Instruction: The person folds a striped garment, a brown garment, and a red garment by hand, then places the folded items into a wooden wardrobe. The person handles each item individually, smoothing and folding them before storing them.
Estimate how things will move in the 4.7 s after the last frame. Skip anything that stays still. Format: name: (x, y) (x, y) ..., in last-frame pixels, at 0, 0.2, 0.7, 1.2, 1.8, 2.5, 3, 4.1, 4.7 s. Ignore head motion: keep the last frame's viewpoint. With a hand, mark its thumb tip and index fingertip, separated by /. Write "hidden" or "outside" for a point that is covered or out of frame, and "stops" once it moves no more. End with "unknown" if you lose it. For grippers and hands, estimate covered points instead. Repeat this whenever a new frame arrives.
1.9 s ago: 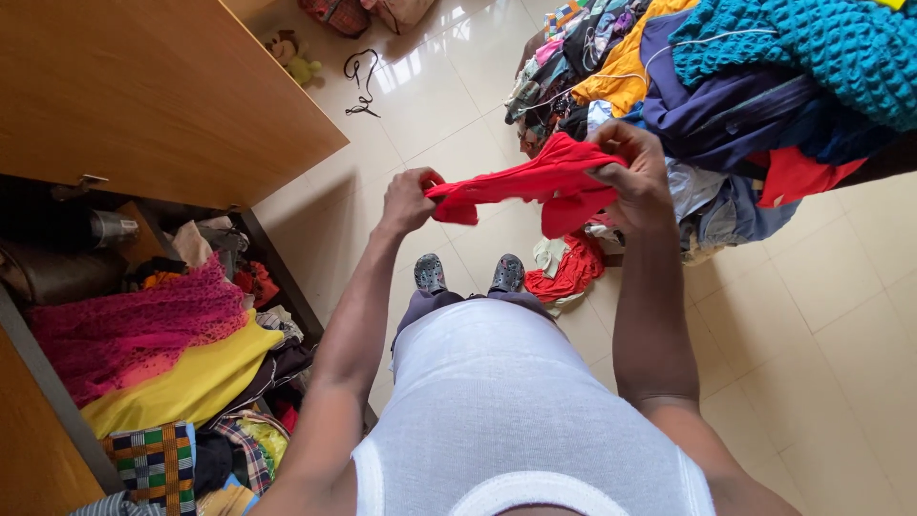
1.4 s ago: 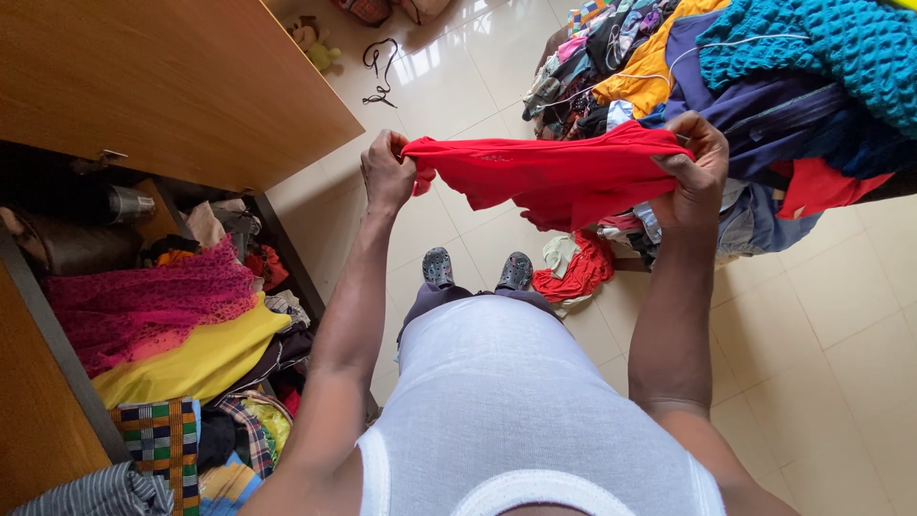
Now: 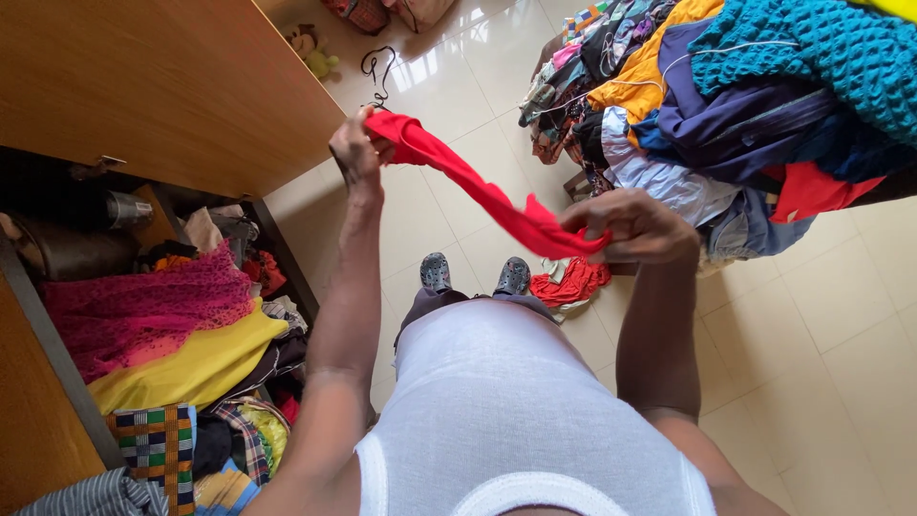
red garment: (484, 193) (474, 215) (459, 220) (461, 188) (424, 209) (400, 123) (412, 127) (420, 108) (420, 97)
left hand: (363, 110)/(376, 109) (403, 121)/(391, 109) (452, 185)/(470, 136) (446, 193)/(465, 143) (407, 196)/(421, 145) (363, 123)/(376, 81) (375, 106)/(399, 84) (388, 107)/(393, 85) (405, 88)/(401, 90)
right hand: (595, 255)/(595, 239) (575, 276)/(582, 261) (524, 291)/(526, 281) (478, 181)/(469, 172) (425, 190)/(412, 181) (422, 133)/(417, 117) (419, 94)/(411, 82) (432, 84)/(430, 79) (447, 71)/(447, 65)

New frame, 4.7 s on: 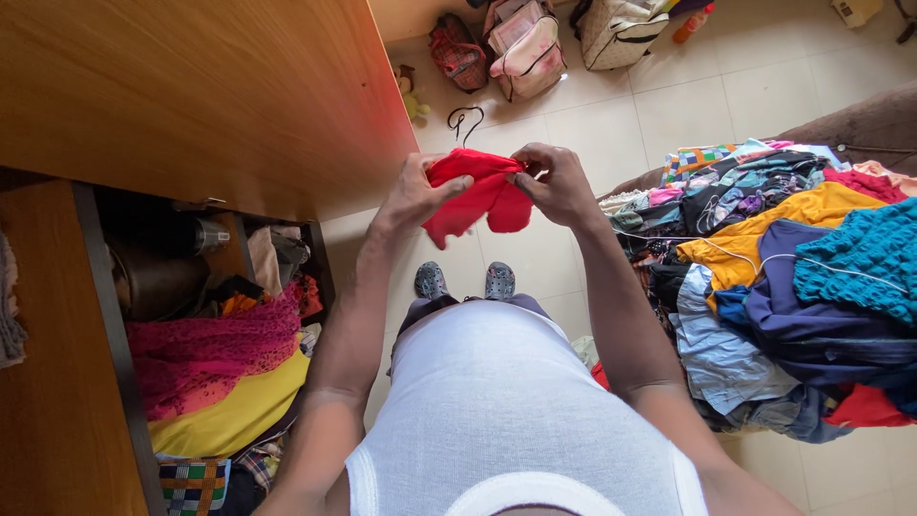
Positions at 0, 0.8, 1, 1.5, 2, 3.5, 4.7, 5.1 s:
red garment: (480, 189) (471, 192) (475, 184) (475, 172) (492, 175) (522, 199) (522, 211) (521, 215)
left hand: (469, 180)/(464, 178) (456, 163)/(443, 162) (461, 160)/(448, 156) (467, 159)/(461, 151) (478, 147)/(489, 138) (501, 191)/(507, 194) (496, 212)/(499, 197) (502, 206)/(498, 196)
right hand: (510, 175)/(512, 169) (498, 169)/(494, 167) (500, 160)/(494, 174) (487, 153)/(471, 160) (531, 200)/(478, 163) (574, 152)/(543, 143) (537, 207)/(528, 187) (553, 192)/(559, 173)

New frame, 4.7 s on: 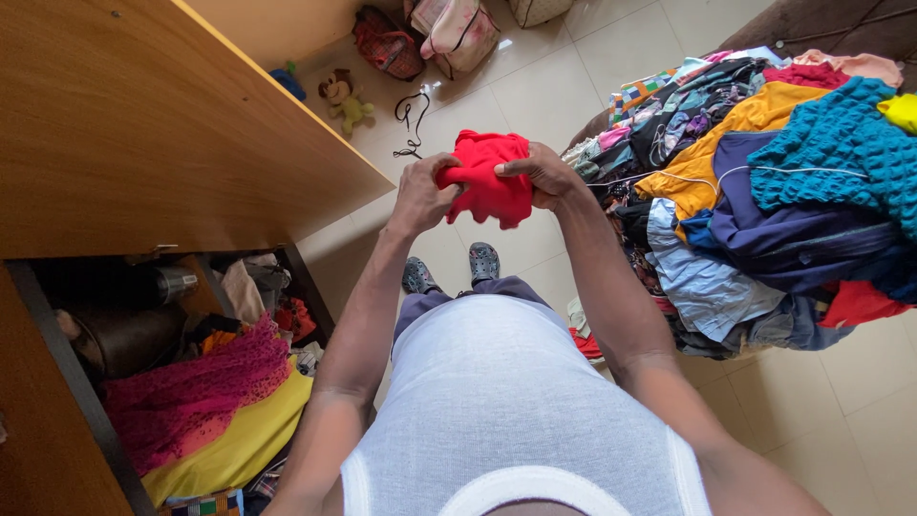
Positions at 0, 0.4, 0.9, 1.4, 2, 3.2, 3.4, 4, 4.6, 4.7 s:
red garment: (487, 178) (486, 183) (461, 194) (481, 179) (459, 177) (478, 183) (482, 183) (482, 179) (481, 189) (474, 194)
left hand: (462, 186)/(461, 170) (463, 180)/(457, 171) (453, 174)/(448, 169) (459, 197)/(461, 170) (434, 160)/(428, 152) (441, 219)/(454, 172) (436, 207)/(453, 168) (419, 209)/(448, 166) (445, 201)/(446, 172) (441, 201)/(444, 178)
right hand: (499, 170)/(487, 151) (510, 150)/(516, 126) (501, 185)/(485, 163) (501, 167)/(505, 163) (490, 166)/(484, 134) (503, 157)/(507, 120) (511, 151)/(510, 117) (508, 148)/(506, 116) (504, 158)/(503, 128) (506, 161)/(505, 126)

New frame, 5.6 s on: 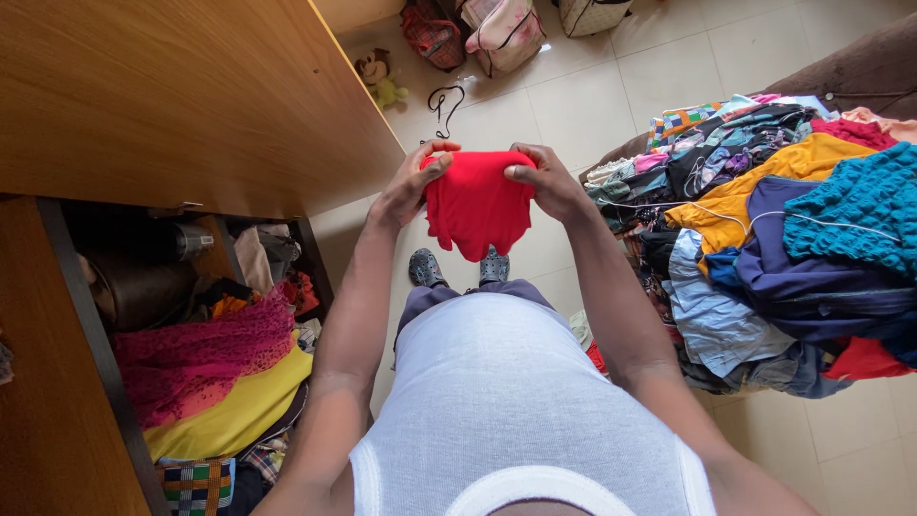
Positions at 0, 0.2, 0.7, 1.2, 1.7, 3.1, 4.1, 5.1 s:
red garment: (479, 199) (483, 193) (478, 193) (481, 216) (502, 180) (491, 185) (484, 188) (526, 201)
left hand: (449, 160)/(458, 151) (456, 173)/(459, 158) (450, 158)/(457, 166) (481, 176)/(472, 157) (474, 153)/(483, 163) (451, 155)/(416, 145) (455, 159)/(464, 162) (502, 216)/(489, 208)
right hand: (506, 176)/(512, 179) (522, 156)/(506, 157) (533, 155)/(501, 156) (495, 192)/(480, 191) (518, 157)/(505, 151) (505, 171)/(503, 155) (509, 165)/(492, 165) (519, 173)/(507, 184)

